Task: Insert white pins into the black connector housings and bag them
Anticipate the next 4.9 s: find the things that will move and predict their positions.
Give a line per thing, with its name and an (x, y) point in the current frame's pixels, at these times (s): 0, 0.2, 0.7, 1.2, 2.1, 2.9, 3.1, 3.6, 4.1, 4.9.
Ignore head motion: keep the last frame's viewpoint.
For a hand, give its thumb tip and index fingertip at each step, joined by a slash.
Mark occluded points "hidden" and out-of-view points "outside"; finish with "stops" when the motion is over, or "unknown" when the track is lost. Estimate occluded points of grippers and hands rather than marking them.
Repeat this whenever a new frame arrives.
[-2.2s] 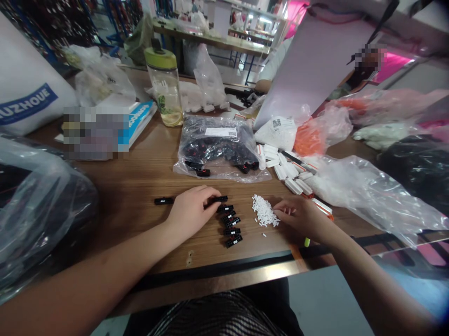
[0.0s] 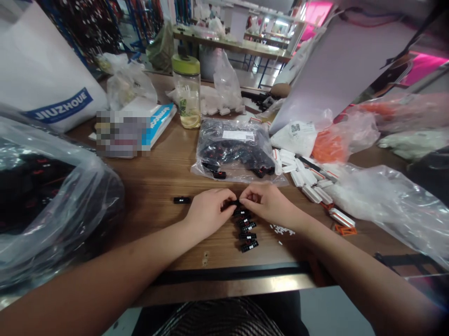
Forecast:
green-handled needle tool: (331, 252) (331, 252) (331, 252) (331, 252) (331, 252) hidden hidden hidden (324, 242) (324, 238)
left hand: (232, 207)/(233, 203) (232, 206)/(234, 203) (231, 206)/(234, 202) (232, 206)/(233, 204) (232, 206)/(233, 204) (232, 206)/(233, 204) (232, 206)/(233, 204) (232, 206)/(233, 204) (229, 203)/(234, 198) (247, 255)/(248, 246)
right hand: (243, 201)/(242, 204) (243, 201)/(243, 206) (245, 206)/(240, 209) (302, 213)/(299, 217) (300, 217)/(299, 221) (243, 201)/(242, 206) (243, 202)/(244, 209) (251, 203)/(244, 206) (338, 241)/(320, 231) (305, 232)/(291, 242)

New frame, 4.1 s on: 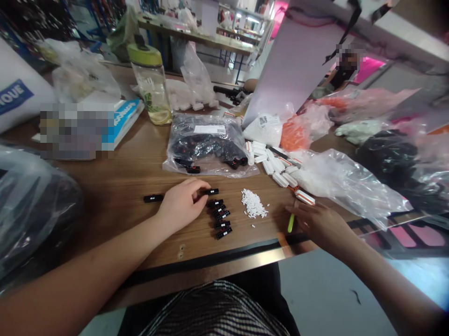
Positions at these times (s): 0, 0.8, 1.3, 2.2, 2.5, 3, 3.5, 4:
green-handled needle tool: (291, 220) (289, 216) (275, 220) (263, 235) (277, 234) (269, 226) (268, 228) (258, 247)
left hand: (204, 196)/(209, 191) (222, 241)/(222, 233) (221, 242)/(224, 240) stops
right hand: (302, 217)/(288, 211) (269, 212)/(259, 223) (259, 218)/(248, 231) (245, 232)/(242, 245) (254, 228)/(246, 241) (253, 222)/(244, 237) (253, 223)/(243, 240) (241, 239)/(241, 252)

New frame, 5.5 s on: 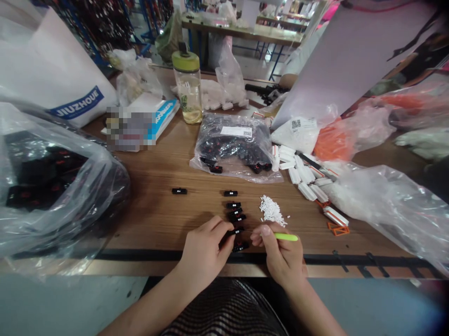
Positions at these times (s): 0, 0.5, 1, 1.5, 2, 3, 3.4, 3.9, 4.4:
green-handled needle tool: (281, 236) (282, 238) (276, 237) (279, 235) (279, 237) (271, 237) (272, 232) (274, 233) (288, 224)
right hand: (262, 229)/(253, 237) (262, 231)/(253, 238) (258, 231)/(251, 240) (262, 226)/(252, 236) (260, 229)/(250, 237) (253, 229)/(249, 239) (255, 224)/(249, 236) (256, 226)/(248, 236) (267, 215)/(257, 227)

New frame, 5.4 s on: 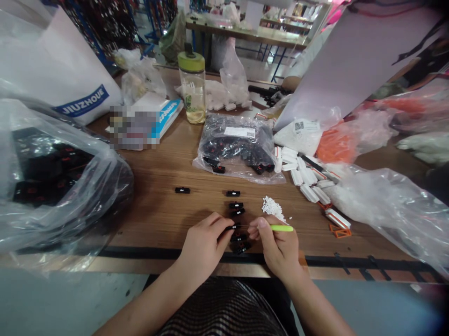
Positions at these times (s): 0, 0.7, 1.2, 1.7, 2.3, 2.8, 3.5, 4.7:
green-handled needle tool: (276, 228) (273, 229) (280, 228) (273, 229) (286, 215) (270, 215) (271, 222) (265, 223)
left hand: (230, 230)/(234, 226) (229, 230)/(235, 226) (230, 230)/(236, 227) (229, 230)/(236, 227) (230, 233)/(236, 230) (228, 220)/(233, 213) (228, 222)/(235, 219) (229, 223)/(233, 222)
right hand: (259, 223)/(249, 228) (255, 223)/(247, 232) (258, 221)/(250, 230) (255, 223)/(246, 232) (269, 209)/(259, 217) (254, 210)/(248, 217) (254, 217)/(246, 223) (247, 218)/(242, 227)

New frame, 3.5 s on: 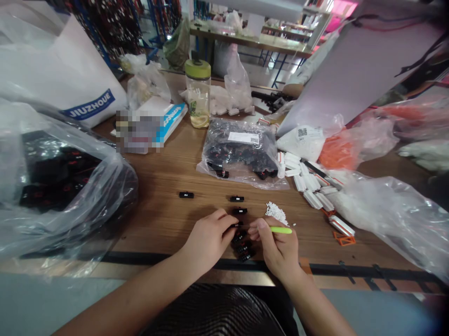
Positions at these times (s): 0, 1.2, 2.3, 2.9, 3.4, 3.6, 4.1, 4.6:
green-handled needle tool: (276, 230) (270, 230) (276, 213) (269, 212) (272, 216) (271, 215) (268, 215) (272, 195)
black connector housing: (240, 211) (240, 211) (236, 212) (236, 213) (236, 214) (236, 214) (236, 214) (236, 222)
left hand: (232, 228)/(238, 225) (233, 229)/(237, 228) (232, 215)/(238, 212) (232, 217)/(238, 213) (232, 217)/(238, 214) (232, 217)/(238, 213) (232, 218)/(237, 216) (231, 205)/(235, 197)
right hand: (259, 223)/(251, 229) (252, 224)/(246, 234) (261, 206)/(252, 213) (253, 208)/(247, 216) (255, 209)/(247, 216) (255, 209)/(246, 217) (255, 209)/(248, 217) (258, 189)/(251, 198)

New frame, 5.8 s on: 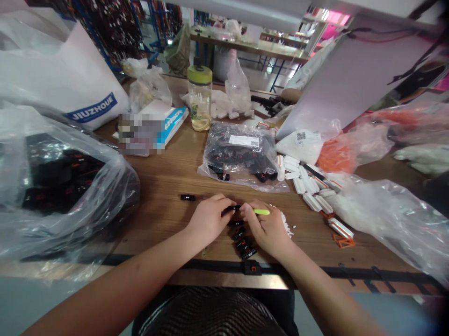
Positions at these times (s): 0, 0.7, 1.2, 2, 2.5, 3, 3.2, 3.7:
green-handled needle tool: (260, 212) (268, 209) (281, 206) (277, 211) (273, 210) (270, 213) (264, 221) (303, 208)
black connector housing: (234, 208) (234, 209) (234, 211) (236, 219) (236, 217) (236, 218) (236, 220) hidden
left hand: (232, 210)/(237, 207) (232, 211)/(238, 207) (232, 213)/(237, 211) (234, 222)/(240, 217) (232, 220)/(239, 217) (232, 220)/(239, 218) (231, 220)/(239, 218) (269, 286)/(266, 240)
right hand: (246, 206)/(241, 216) (252, 204)/(244, 210) (264, 199)/(255, 207) (261, 205)/(253, 213) (257, 204)/(251, 214) (254, 209)/(248, 218) (250, 216)/(246, 225) (287, 197)/(277, 206)

